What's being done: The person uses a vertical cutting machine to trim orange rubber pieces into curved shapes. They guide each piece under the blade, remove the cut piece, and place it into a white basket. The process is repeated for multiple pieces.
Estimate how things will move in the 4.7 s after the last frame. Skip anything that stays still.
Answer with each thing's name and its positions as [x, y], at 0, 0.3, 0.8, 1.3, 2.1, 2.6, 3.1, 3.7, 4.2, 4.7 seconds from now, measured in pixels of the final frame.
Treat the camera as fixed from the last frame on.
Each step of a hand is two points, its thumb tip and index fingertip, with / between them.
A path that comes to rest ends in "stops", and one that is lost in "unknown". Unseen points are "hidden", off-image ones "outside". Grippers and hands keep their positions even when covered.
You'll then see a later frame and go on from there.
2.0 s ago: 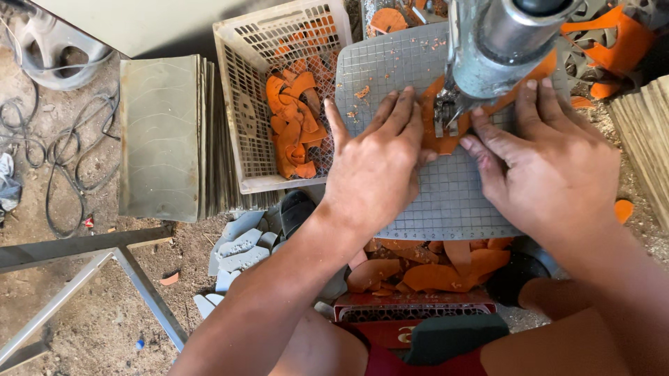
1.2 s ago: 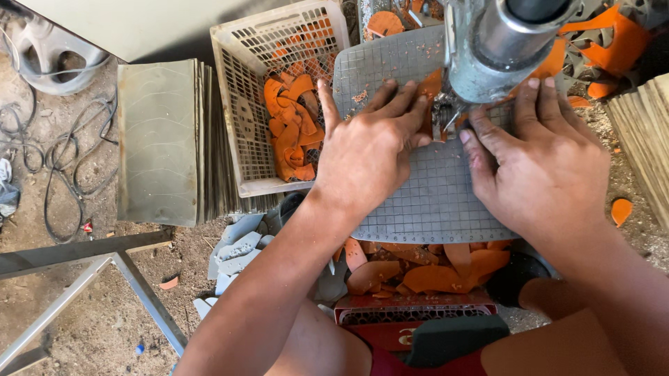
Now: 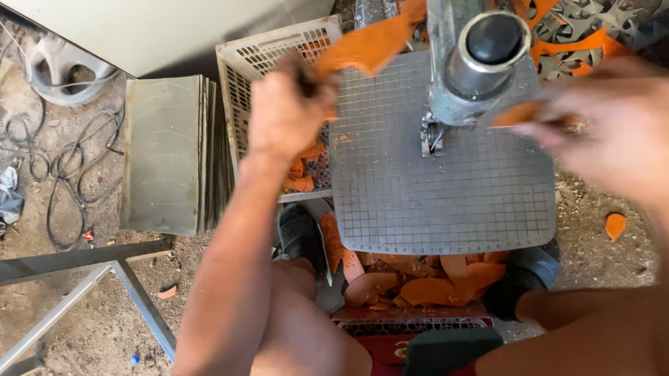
orange curved rubber piece: [366, 46] [318, 150] stops
orange leaf-shaped rubber piece: hidden hidden hidden hidden [428, 181] [422, 176] [426, 175] [430, 173] [430, 169] [440, 168]
left hand: [334, 83]/[313, 87] [271, 106]/[241, 108] [302, 152]/[286, 149] [314, 156]/[302, 149] [389, 230]/[385, 182] [381, 196]/[383, 161] [385, 195]/[388, 163] [378, 174]/[391, 151] [387, 178]/[390, 152] [401, 191]/[393, 161]
right hand: [497, 146]/[511, 124] [466, 203]/[476, 182] [455, 297]/[462, 279] [453, 306]/[460, 290] [460, 235]/[458, 190] [481, 223]/[468, 201] [495, 217]/[477, 194] [486, 222]/[471, 200] [495, 206]/[484, 197] [512, 173]/[509, 166]

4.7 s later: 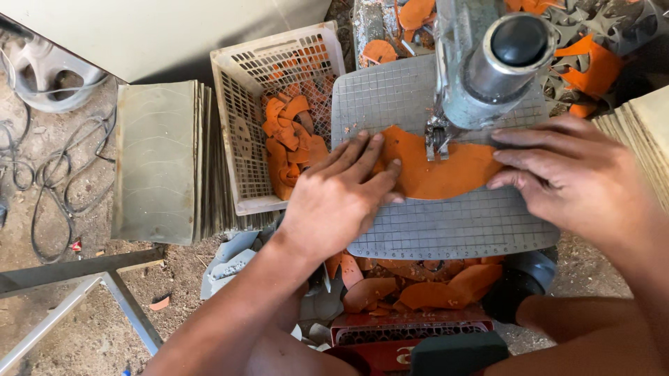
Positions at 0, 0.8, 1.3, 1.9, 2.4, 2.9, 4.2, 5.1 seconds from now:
orange leaf-shaped rubber piece: [437, 171] [440, 164] [440, 165] [428, 165] [426, 170] [428, 170] [425, 164] [415, 141]
left hand: [400, 196]/[390, 166] [427, 200]/[405, 173] [438, 198]/[413, 175] [390, 221]/[392, 184] [403, 228]/[401, 185] [430, 234]/[414, 193] [398, 203]/[398, 163] [406, 190]/[395, 152]
right hand: [508, 174]/[505, 167] [505, 130]/[508, 121] [507, 110]/[509, 86] [490, 134]/[503, 119] [459, 190]/[477, 155] [468, 176]/[475, 147] [421, 231]/[456, 209] [448, 204]/[458, 184]

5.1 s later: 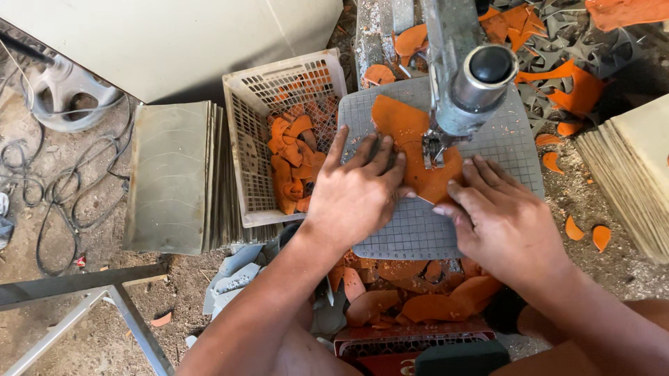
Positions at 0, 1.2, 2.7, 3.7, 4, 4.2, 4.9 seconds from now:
orange leaf-shaped rubber piece: [416, 148] [410, 138] [411, 124] [396, 91] [378, 80] [299, 96] [319, 187]
left hand: [408, 193]/[398, 158] [411, 181]/[386, 166] [397, 155]/[376, 139] [366, 127]/[388, 107] [346, 114]/[337, 70] [292, 126]/[242, 71] [300, 173]/[284, 146]
right hand: [447, 206]/[456, 187] [477, 178]/[481, 171] [477, 153]/[488, 150] [471, 124]/[464, 117] [456, 101]/[451, 79] [484, 126]/[486, 96] [399, 269]/[394, 249]

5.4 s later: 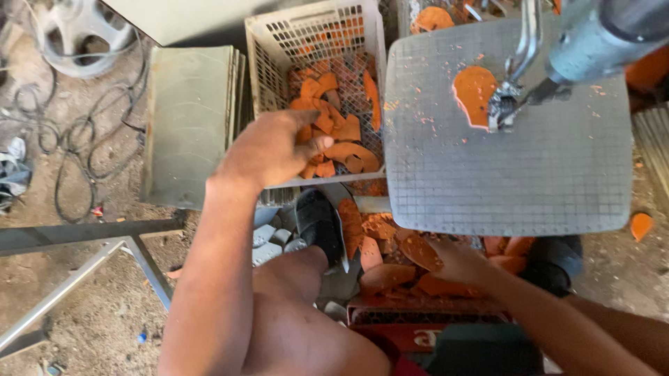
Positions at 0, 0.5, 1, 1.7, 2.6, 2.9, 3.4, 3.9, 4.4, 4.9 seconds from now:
orange oblong rubber piece: [420, 251] [460, 293] [464, 176] [472, 159] [472, 147] [473, 143] [481, 143] [489, 142] stops
left hand: [330, 141]/[315, 113] [396, 163]/[393, 143] [422, 201]/[422, 163] [419, 174]/[436, 132] [424, 158]/[437, 119] [430, 163]/[436, 122] [443, 167]/[439, 121] [459, 178]/[443, 130] [473, 183]/[453, 135] [481, 176]/[457, 137]
right hand: [432, 271]/[422, 232] [515, 340]/[474, 289] [513, 220]/[502, 186] [515, 212]/[505, 188] [519, 189]/[507, 172] [533, 179]/[518, 167] [543, 164]/[529, 156] [550, 135]/[543, 125] [547, 119]/[545, 111] [543, 95]/[553, 72]

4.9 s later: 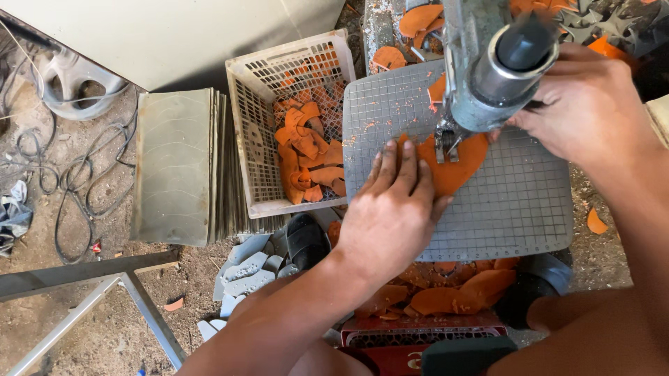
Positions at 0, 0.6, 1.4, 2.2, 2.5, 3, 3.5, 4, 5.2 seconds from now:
orange oblong rubber piece: [450, 167] [429, 171] [432, 167] [430, 153] [428, 148] [427, 144] [421, 136] [418, 131] [409, 118]
left hand: [443, 199]/[417, 163] [390, 218]/[403, 181] [430, 232]/[423, 183] [470, 219]/[437, 175] [479, 213]/[437, 173] [404, 200]/[413, 169] [419, 186]/[414, 139] [426, 185]/[410, 136] [433, 166]/[401, 133]
right hand: [497, 118]/[503, 96] [463, 191]/[475, 163] [473, 172]/[474, 145] [471, 150]/[463, 140] [470, 146]/[468, 139] [455, 205]/[471, 171] [459, 202]/[468, 172] [477, 188]/[471, 159] [489, 160]/[469, 136]

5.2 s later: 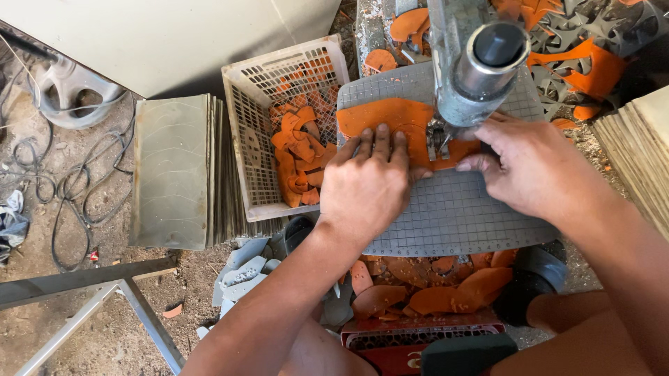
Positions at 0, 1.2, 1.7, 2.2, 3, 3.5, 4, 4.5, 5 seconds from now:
orange oblong rubber piece: [402, 121] [396, 113] [363, 79] [310, 170] stops
orange rubber piece with dark stain: hidden hidden hidden hidden hidden [518, 310] [541, 211] [433, 242] [457, 190]
left hand: [426, 168]/[394, 136] [430, 163]/[392, 130] [349, 125]/[320, 91] [286, 174]/[257, 152] [288, 198]/[269, 170] [292, 204]/[270, 172] [320, 225]/[311, 191] [393, 259]/[383, 234] [417, 243]/[400, 207]
right hand: [481, 160]/[461, 137] [481, 141]/[467, 136] [471, 102]/[484, 95] [428, 253]/[432, 222] [452, 277]/[456, 267] [535, 252]/[520, 244] [586, 153]/[579, 134] [468, 270]/[451, 236] [506, 206]/[496, 177]

